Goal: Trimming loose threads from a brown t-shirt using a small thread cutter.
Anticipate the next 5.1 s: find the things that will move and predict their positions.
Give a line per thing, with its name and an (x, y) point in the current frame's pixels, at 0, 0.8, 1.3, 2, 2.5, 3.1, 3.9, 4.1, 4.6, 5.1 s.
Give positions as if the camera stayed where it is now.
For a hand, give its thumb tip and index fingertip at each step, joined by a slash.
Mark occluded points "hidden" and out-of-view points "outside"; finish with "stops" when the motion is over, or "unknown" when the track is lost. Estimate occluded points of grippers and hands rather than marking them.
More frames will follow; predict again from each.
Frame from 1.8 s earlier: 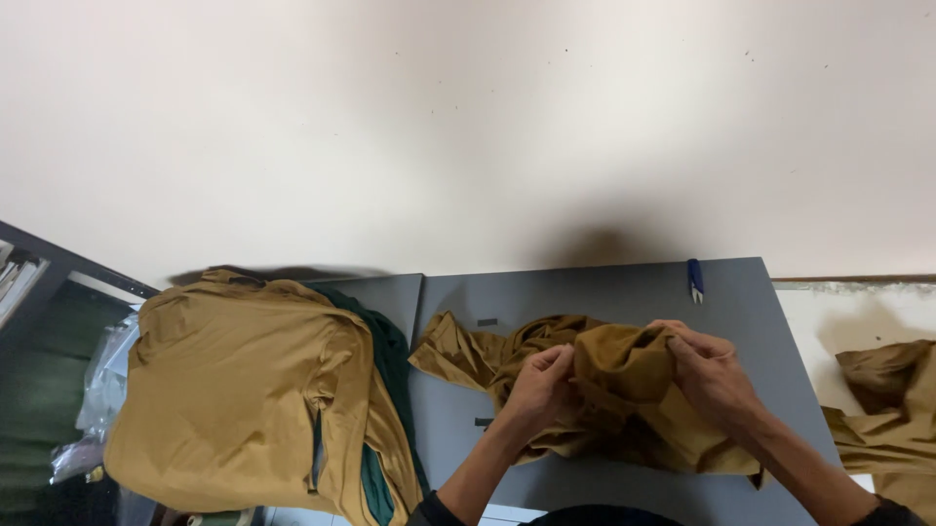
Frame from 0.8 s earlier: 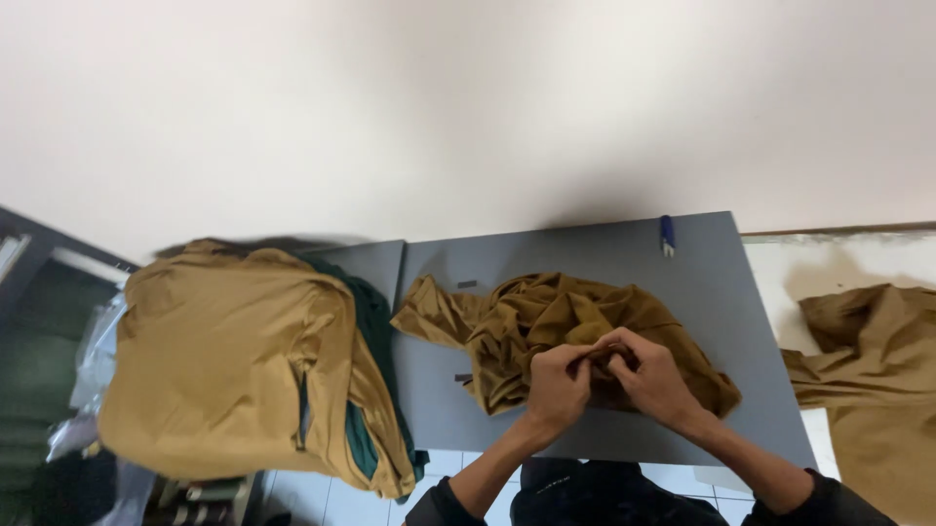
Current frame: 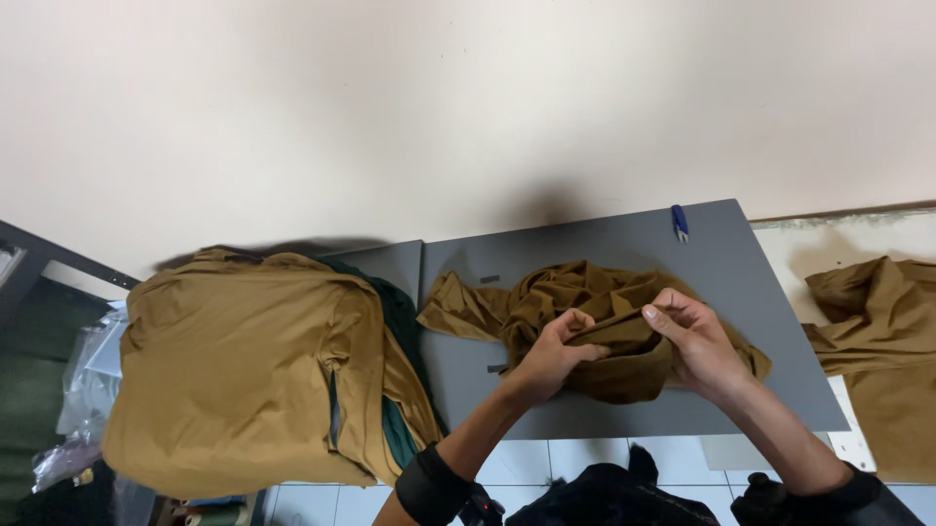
brown long-sleeved t-shirt: (603, 324) (583, 341) (583, 342) (592, 335) (606, 333) (618, 327) (642, 328) (614, 345) (606, 360) (602, 381)
left hand: (596, 348)/(592, 330) (536, 319)/(558, 312) (522, 318)/(556, 333) (518, 320)/(537, 319) (560, 356)/(556, 338) (554, 350)/(535, 333) (577, 389)/(547, 392) (525, 290)/(540, 281) (575, 357)/(568, 330) (574, 369)/(569, 334)
right hand: (647, 315)/(650, 325) (664, 332)/(656, 317) (671, 330)/(645, 336) (703, 340)/(691, 345) (683, 363)/(678, 338) (728, 291)/(711, 261) (728, 210)/(748, 184) (665, 256)/(667, 234) (568, 333)/(558, 331) (576, 321)/(564, 304)

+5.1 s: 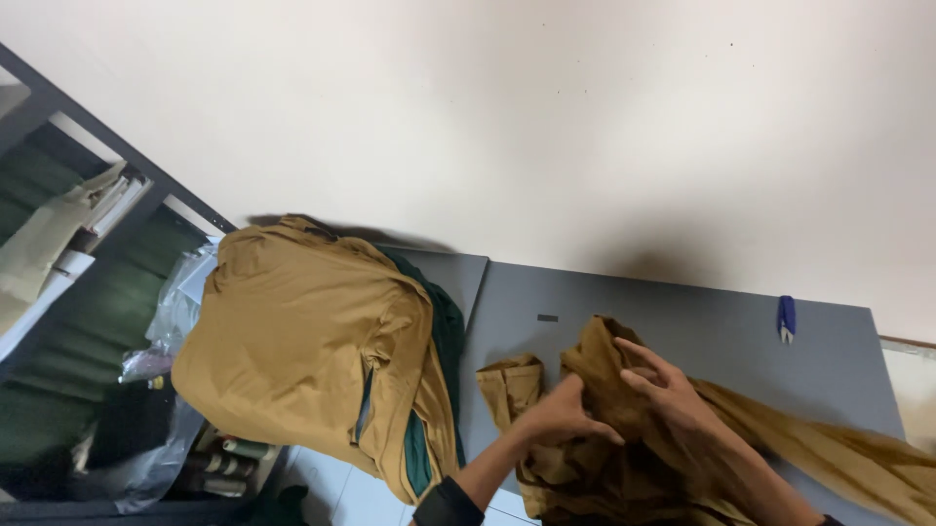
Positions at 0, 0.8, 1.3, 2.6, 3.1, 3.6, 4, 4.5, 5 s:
brown long-sleeved t-shirt: (636, 446) (632, 395) (675, 400) (652, 412) (644, 420) (646, 389) (656, 423) (657, 408) (670, 421)
left hand: (609, 425)/(615, 386) (608, 403)/(589, 401) (633, 406)/(630, 395) (646, 375)/(659, 378) (605, 335)/(600, 358) (546, 254)/(595, 270) (557, 286)/(592, 303) (586, 300)/(587, 318) (591, 314)/(592, 325)
right hand: (626, 375)/(619, 353) (614, 441)/(608, 421) (651, 435)/(646, 401) (616, 450)/(620, 422) (602, 514)/(600, 487) outside/(611, 524) (611, 463)/(603, 446) (644, 411)/(636, 403) (626, 377)/(628, 373)

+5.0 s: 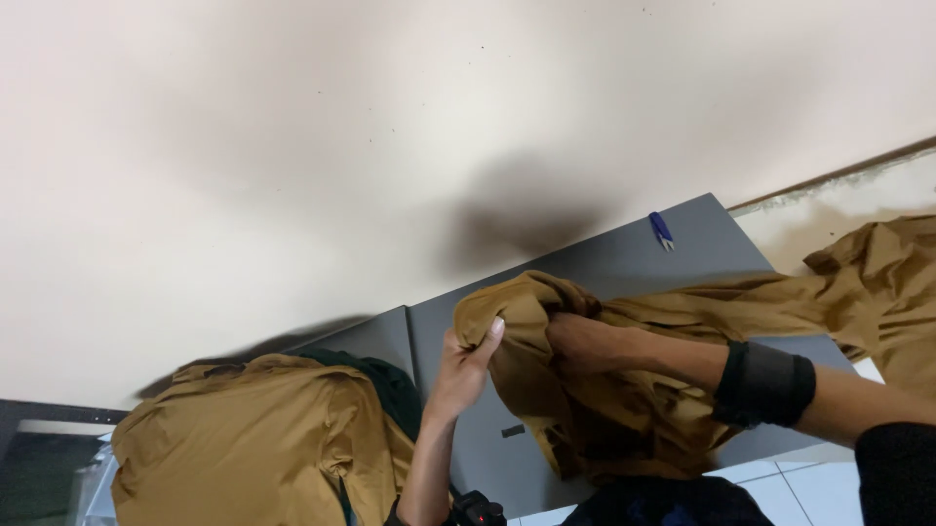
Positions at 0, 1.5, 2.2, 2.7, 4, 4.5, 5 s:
brown long-sleeved t-shirt: (607, 387) (608, 396) (601, 388) (603, 381) (610, 383) (606, 367) (607, 372)
left hand: (497, 329)/(504, 337) (530, 362)/(524, 344) (504, 365)/(507, 346) (545, 366)/(522, 339) (533, 383)/(534, 377) (550, 370)/(538, 389) (579, 381)/(577, 388)
right hand: (558, 365)/(559, 360) (540, 337)/(534, 334) (581, 333)/(575, 331) (579, 319)/(595, 315) (568, 354)/(553, 350) (566, 419)/(553, 410) (581, 440)/(568, 433)

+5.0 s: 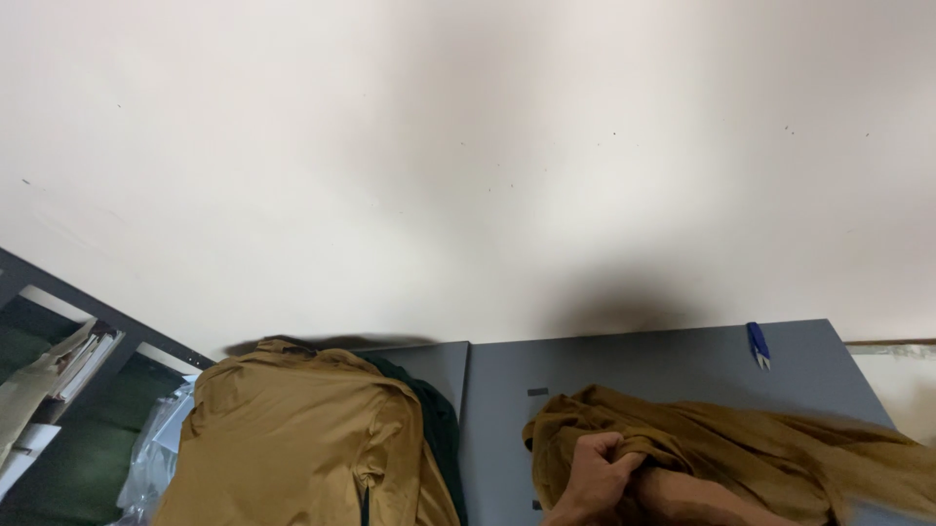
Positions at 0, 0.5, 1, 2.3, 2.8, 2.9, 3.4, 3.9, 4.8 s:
brown long-sleeved t-shirt: (673, 450) (667, 457) (673, 469) (666, 476) (663, 467) (664, 469) (667, 461) (669, 444) (668, 445)
left hand: (641, 451)/(637, 458) (567, 471)/(573, 466) (590, 434)/(579, 435) (589, 409)/(602, 407) (601, 408)/(597, 402) (621, 428)/(613, 396) (619, 432)/(609, 431) (600, 404)/(599, 407) (658, 502)/(608, 391)
right hand: (629, 515)/(616, 504) (676, 382)/(659, 368) (649, 393)/(629, 382) (644, 396)/(628, 410) (659, 405)/(634, 369) (656, 415)/(630, 362) (648, 407)/(642, 391) (625, 473)/(610, 437) (652, 430)/(646, 423)

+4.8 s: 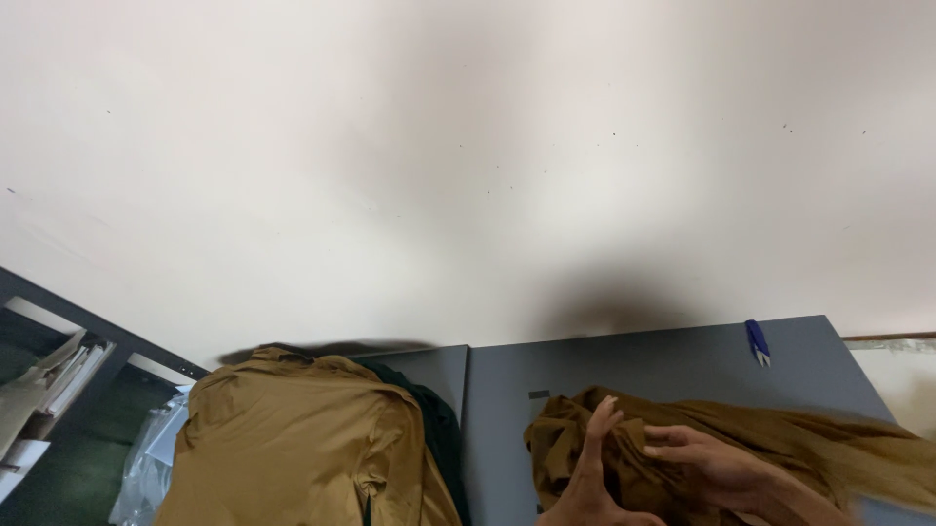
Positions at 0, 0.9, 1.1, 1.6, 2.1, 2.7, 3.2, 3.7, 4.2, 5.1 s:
brown long-sleeved t-shirt: (673, 460) (682, 468) (679, 480) (683, 488) (694, 491) (699, 493) (707, 493) (704, 489) (655, 460) (598, 440)
left hand: (665, 518)/(612, 405) (615, 404)/(632, 414) (599, 404)/(618, 403) (604, 402)/(623, 405) (627, 420)/(630, 405) (604, 415)/(603, 410) outside/(600, 480) (571, 482)/(569, 464) (514, 344)/(521, 343) (473, 312)/(477, 315)
right hand: (655, 445)/(649, 439) (637, 489)/(622, 399) (661, 448)/(648, 413) (666, 437)/(670, 417) (712, 397)/(697, 391) (711, 413)/(702, 392) (856, 433)/(844, 408) (786, 505)/(754, 447) (886, 313)/(874, 307) outside

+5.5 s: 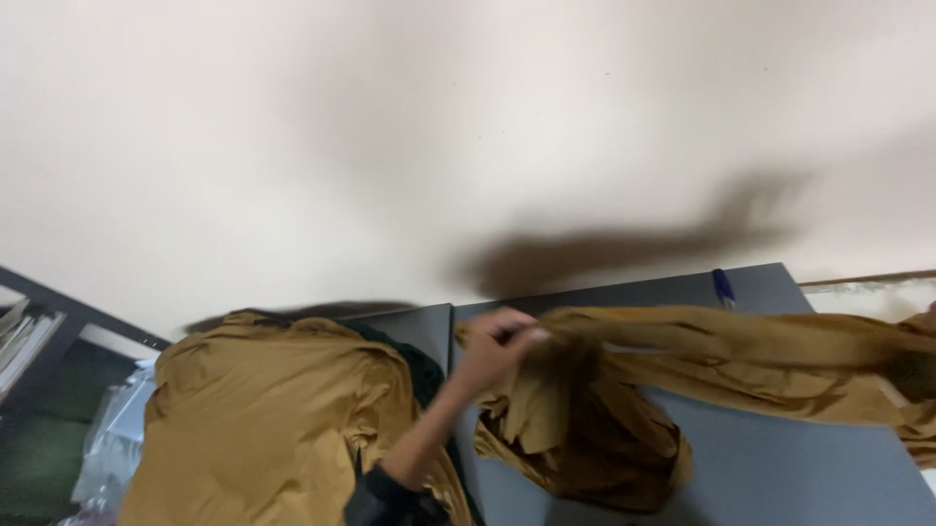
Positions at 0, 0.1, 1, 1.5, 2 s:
brown long-sleeved t-shirt: (585, 402) (589, 405) (621, 459) outside outside
left hand: (544, 340)/(544, 332) (618, 416)/(624, 399) (540, 368)/(546, 353) (621, 399)/(629, 399) outside
right hand: (813, 398)/(786, 331) (760, 424)/(728, 353) (703, 438)/(718, 427) (889, 445)/(913, 433) outside

